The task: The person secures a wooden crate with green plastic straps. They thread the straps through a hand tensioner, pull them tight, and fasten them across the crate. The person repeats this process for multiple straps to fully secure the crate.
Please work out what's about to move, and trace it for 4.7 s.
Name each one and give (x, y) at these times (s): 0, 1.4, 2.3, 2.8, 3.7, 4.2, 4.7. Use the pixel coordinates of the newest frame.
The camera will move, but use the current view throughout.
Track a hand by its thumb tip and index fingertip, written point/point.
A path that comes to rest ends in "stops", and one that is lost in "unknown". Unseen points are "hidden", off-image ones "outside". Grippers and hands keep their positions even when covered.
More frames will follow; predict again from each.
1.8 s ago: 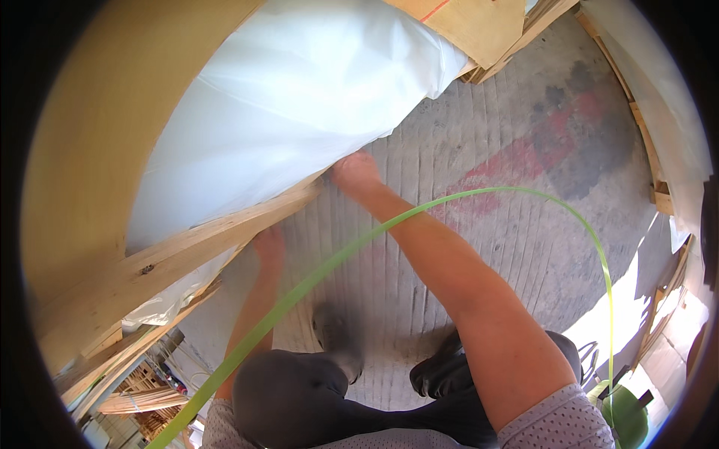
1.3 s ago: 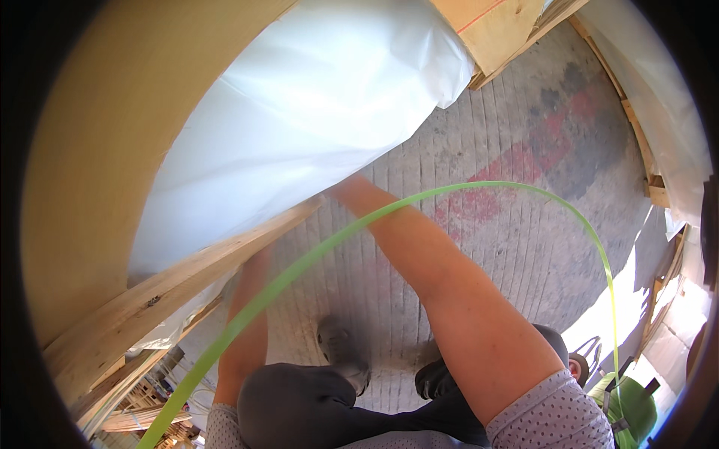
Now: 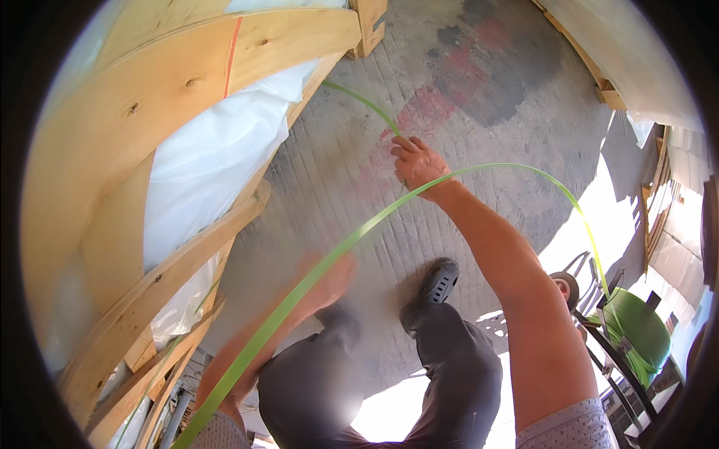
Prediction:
green plastic strap: (393, 126) outside hidden hidden hidden hidden hidden
right hand: (401, 172)/(403, 168) outside unknown

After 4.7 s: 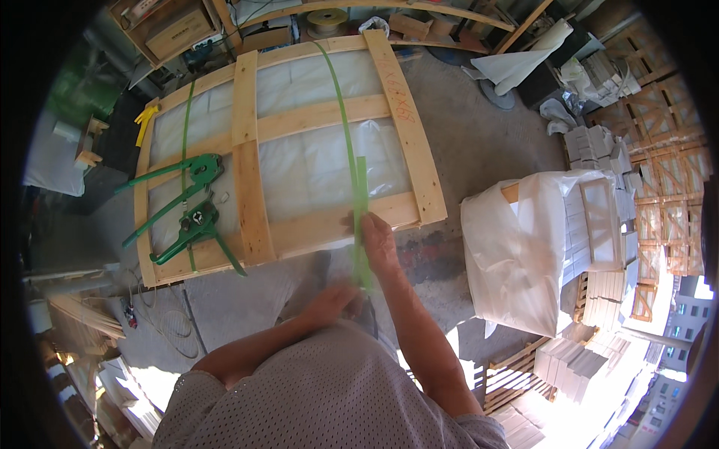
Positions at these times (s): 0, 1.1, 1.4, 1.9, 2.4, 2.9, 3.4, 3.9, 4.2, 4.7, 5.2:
green plastic strap: (354, 180) (308, 149) (302, 164) (319, 176) (308, 194) (327, 189) (292, 191) (312, 188) (314, 183) (317, 180) (320, 174)
left hand: (350, 289)/(353, 303) (307, 165)/(312, 177) (310, 194)/(313, 204) (326, 233)/(329, 246) (318, 234)/(323, 243) (344, 239)/(347, 245) (299, 238)/(308, 247) (317, 229)/(322, 240) (308, 223)/(313, 235) (320, 237)/(318, 245) (343, 259)/(343, 270)
right hand: (367, 212)/(350, 217) (361, 272)/(357, 275) (367, 274)/(362, 277) (366, 275)/(362, 278) (355, 218)/(356, 232) (342, 227)/(348, 236) (408, 296)/(406, 299) (351, 296)/(356, 298) (343, 298)/(347, 300) (336, 277)/(337, 277) (335, 233)/(342, 230)

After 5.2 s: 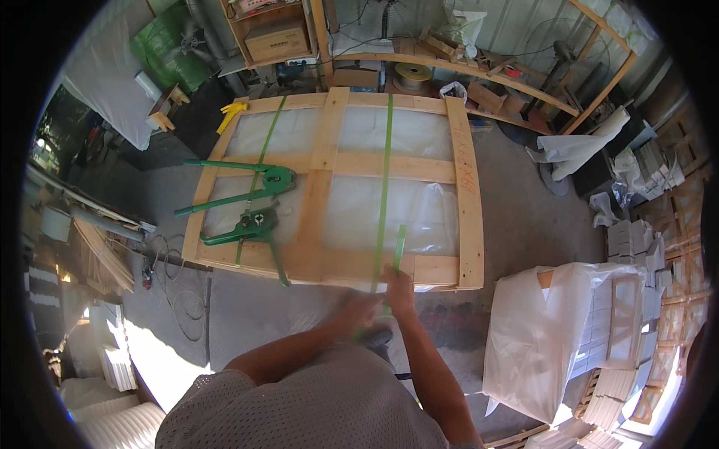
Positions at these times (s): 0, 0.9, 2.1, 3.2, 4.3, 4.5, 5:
green plastic strap: (382, 219) (405, 188) (383, 209) (393, 202) (386, 213) stops
green hand strap tensioner: (256, 226) (256, 226) (500, 232) (472, 217) (411, 278) stops
left hand: (381, 300)/(377, 309) (390, 293)/(392, 295) (380, 289)/(380, 298) (384, 292)/(383, 303) (382, 289)/(379, 298) (382, 288)/(378, 297) (380, 284)/(374, 293)
right hand: (380, 275)/(387, 275) (282, 271)/(290, 280) (524, 297)/(524, 307) (469, 250)/(477, 256) (405, 321)/(408, 327) (406, 320)/(409, 326) (411, 321)/(416, 325)

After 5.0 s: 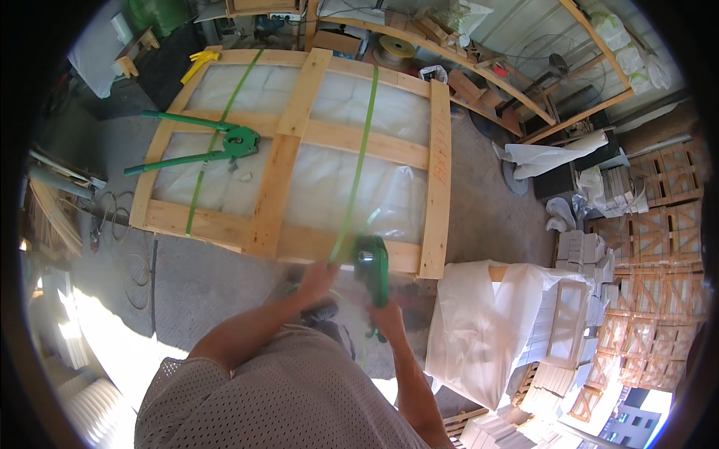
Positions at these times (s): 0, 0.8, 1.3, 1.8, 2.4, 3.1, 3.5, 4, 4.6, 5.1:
green plastic strap: (355, 189) (357, 197) (357, 197) (360, 194) (348, 192) (363, 157) (356, 149) (351, 176) (340, 202) (350, 210)
green hand strap tensioner: (372, 262) (366, 258) (365, 257) (365, 244) (363, 237) (363, 247) (361, 243) (361, 243) (362, 239) (361, 236)
left hand: (337, 264)/(330, 272) (349, 276)/(346, 284) (352, 279)/(351, 283) (344, 271)/(339, 271) (325, 261)/(328, 279) (355, 169)/(361, 181) (350, 162)/(350, 172) (344, 208)/(342, 219) (340, 210)/(340, 224) (351, 221)/(350, 230)
right hand: (368, 306)/(372, 310) (359, 303)/(363, 307) (350, 295)/(359, 301) (356, 282)/(363, 292) (358, 256)/(364, 250) (338, 254)/(331, 257) (372, 269)/(388, 265) (358, 268)/(367, 267) (360, 265)/(370, 267) (358, 260)/(362, 264)

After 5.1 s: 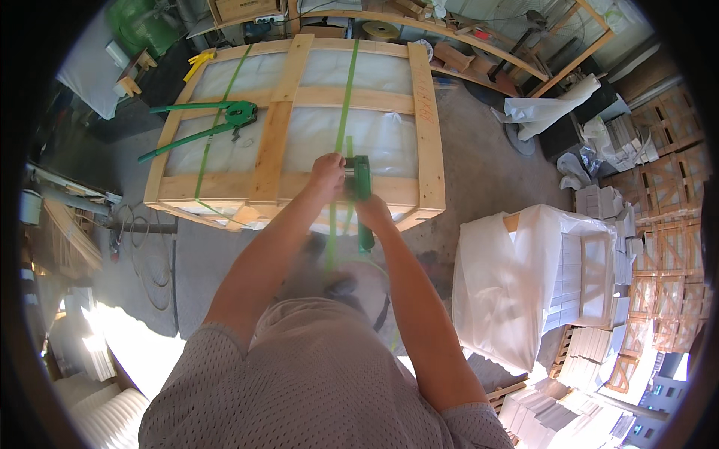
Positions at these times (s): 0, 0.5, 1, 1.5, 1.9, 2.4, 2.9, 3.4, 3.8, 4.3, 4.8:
green plastic strap: (339, 146) (347, 142) (353, 132) (351, 130) (347, 129) (351, 126) (351, 121) (356, 123) (355, 121) (354, 121) (355, 108)
left hand: (342, 157)/(342, 164) (345, 164)/(347, 173) (348, 182)/(352, 191) (347, 183)/(352, 194) (340, 190)/(340, 191) (343, 192)/(339, 183) (346, 197)/(339, 184) (356, 192)/(351, 186) (364, 193)/(352, 189) (363, 206)/(349, 190) (367, 218)/(348, 198)
right hand: (357, 201)/(363, 208) (358, 203)/(367, 210) (358, 209)/(372, 215) (357, 200)/(372, 204) (358, 195)/(371, 198) (366, 192)/(376, 196) (363, 186)/(377, 192) (364, 185)/(376, 192) (367, 187)/(372, 194) (371, 193)/(374, 193) (358, 207)/(363, 214)

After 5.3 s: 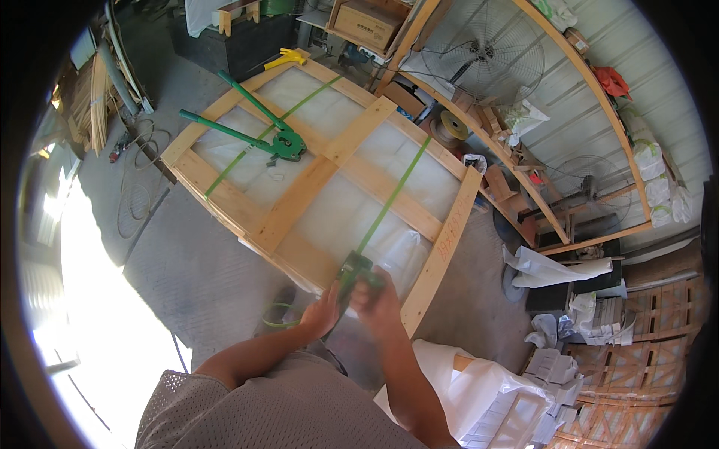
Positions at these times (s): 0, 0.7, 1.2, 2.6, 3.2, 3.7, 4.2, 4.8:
yellow claw hammer: (281, 61) (281, 61) (281, 61) (281, 61) (281, 61) (283, 73) (281, 73) (305, 65)
left hand: (338, 307)/(333, 282) (278, 298)/(278, 300) (186, 290)/(191, 295) (116, 215)/(118, 220) (152, 125)/(152, 132) (175, 108)/(173, 112) (230, 56)/(230, 59) (275, 51)/(271, 54)
right hand: (377, 267)/(363, 276) (330, 341)/(325, 348) (222, 278)/(221, 288) (164, 95)/(162, 102) (257, 70)/(263, 76) (262, 89)/(274, 90) (255, 86)/(258, 95) (286, 72)/(280, 75)

